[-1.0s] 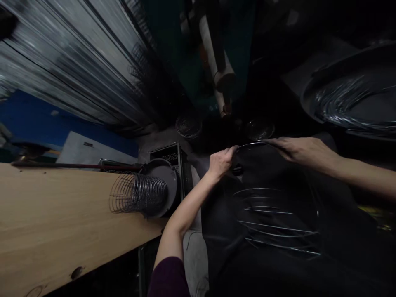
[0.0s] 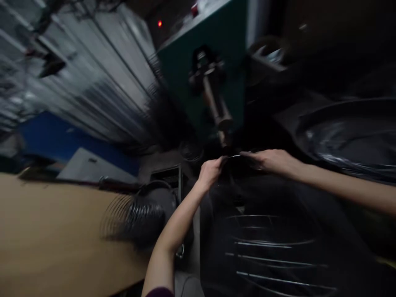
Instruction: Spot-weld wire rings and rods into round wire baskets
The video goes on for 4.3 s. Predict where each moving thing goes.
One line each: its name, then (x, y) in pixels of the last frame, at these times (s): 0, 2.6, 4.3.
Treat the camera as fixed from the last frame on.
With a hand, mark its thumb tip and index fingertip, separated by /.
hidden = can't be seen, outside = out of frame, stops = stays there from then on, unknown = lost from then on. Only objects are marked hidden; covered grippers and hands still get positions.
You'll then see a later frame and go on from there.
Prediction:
round wire basket with arched handle: (271, 239) (262, 205) (224, 168)

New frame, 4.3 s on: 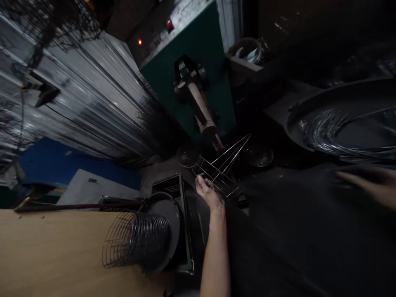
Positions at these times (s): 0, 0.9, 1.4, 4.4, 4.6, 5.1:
round wire basket with arched handle: (221, 172) (211, 169) (209, 170) (218, 176) (214, 173) (212, 172)
left hand: (198, 175)/(203, 177) (191, 178)/(199, 178) (188, 176)/(196, 177) (195, 179)/(202, 181) (191, 180)/(199, 182) (188, 180)/(196, 184)
right hand: (309, 165)/(299, 167) (229, 157)/(229, 156) (223, 155)/(225, 155) unknown

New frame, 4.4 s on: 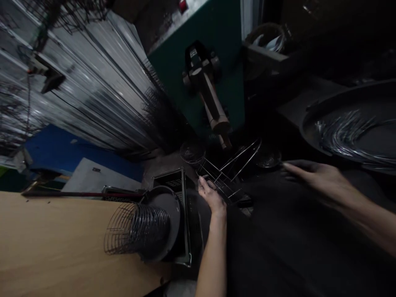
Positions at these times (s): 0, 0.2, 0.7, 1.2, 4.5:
round wire basket with arched handle: (225, 175) (221, 172) (218, 171) (215, 172) hidden
left hand: (201, 176)/(207, 179) (196, 178)/(204, 180) (193, 177)/(201, 182) (190, 173)/(199, 177) (172, 205)/(184, 207)

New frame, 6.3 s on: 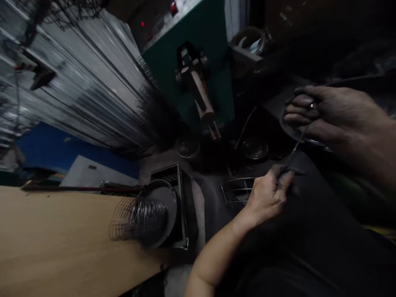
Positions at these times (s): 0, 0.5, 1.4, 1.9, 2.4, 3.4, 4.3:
round wire basket: (240, 191) (259, 193) (239, 156) (234, 151) (230, 149) (226, 151) (226, 151)
curved wire rod: (298, 142) (259, 139) (224, 136) hidden hidden hidden hidden
left hand: (293, 171)/(297, 168) (245, 202)/(226, 173) (225, 158)/(205, 143) (220, 152)/(202, 138) (221, 151)/(201, 134) (210, 190)/(197, 181) (279, 152)/(283, 162)

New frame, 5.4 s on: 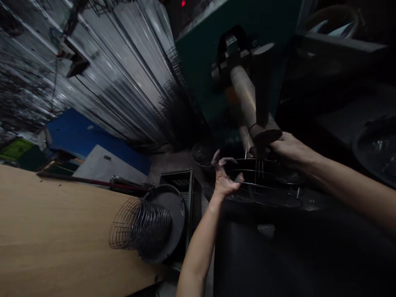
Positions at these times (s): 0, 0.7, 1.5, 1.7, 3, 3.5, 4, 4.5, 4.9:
round wire basket: (263, 181) (262, 179) outside (329, 285) (306, 268) (311, 257) (300, 236) (276, 193) (274, 186)
curved wire rod: hidden hidden (324, 204) (305, 203) (290, 196) (305, 190) (288, 176) (279, 151) (270, 153)
curved wire rod: (262, 163) (268, 150) (390, 223) (333, 212) (305, 202) (317, 193) (295, 176) (287, 148) (280, 147)
left hand: (242, 174)/(221, 153) (244, 176)/(227, 154) (344, 275)/(372, 275) (340, 247)/(346, 243) (282, 233)/(286, 222) (282, 253)/(275, 213) (280, 237)/(272, 196) (259, 196)/(254, 176) (256, 188)/(250, 168)
right hand: (257, 143)/(258, 140) (265, 129)/(262, 129) (326, 178)/(319, 174) (285, 174)/(276, 171) (282, 238)/(284, 234) (289, 207)/(289, 205) (276, 186)/(280, 182) (266, 154)/(269, 156) (262, 153)/(266, 151)

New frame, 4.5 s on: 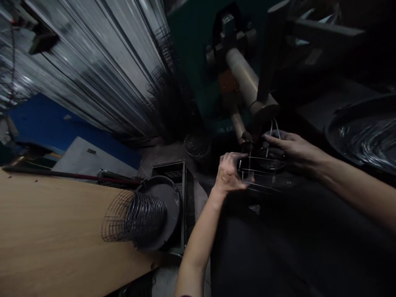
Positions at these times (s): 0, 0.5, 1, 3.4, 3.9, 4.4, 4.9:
round wire basket: (266, 173) (264, 167) (259, 159) (252, 159) (281, 179) (305, 217) outside
curved wire rod: (270, 134) (263, 135) hidden hidden (288, 125) (324, 176) (305, 191)
curved wire rod: (277, 130) (272, 129) hidden hidden (296, 126) (333, 175) (316, 192)
left hand: (253, 176)/(248, 157) (250, 168)/(245, 151) (247, 158)/(241, 142) (234, 156)/(225, 143) (257, 181)/(252, 161) (294, 193)/(296, 201) (277, 197)/(275, 192)
right hand: (259, 137)/(261, 139) (256, 135)/(259, 134) (247, 127)/(258, 127) (251, 120)/(256, 118) (278, 153)/(274, 153) outside/(343, 154) (348, 213)/(321, 190)

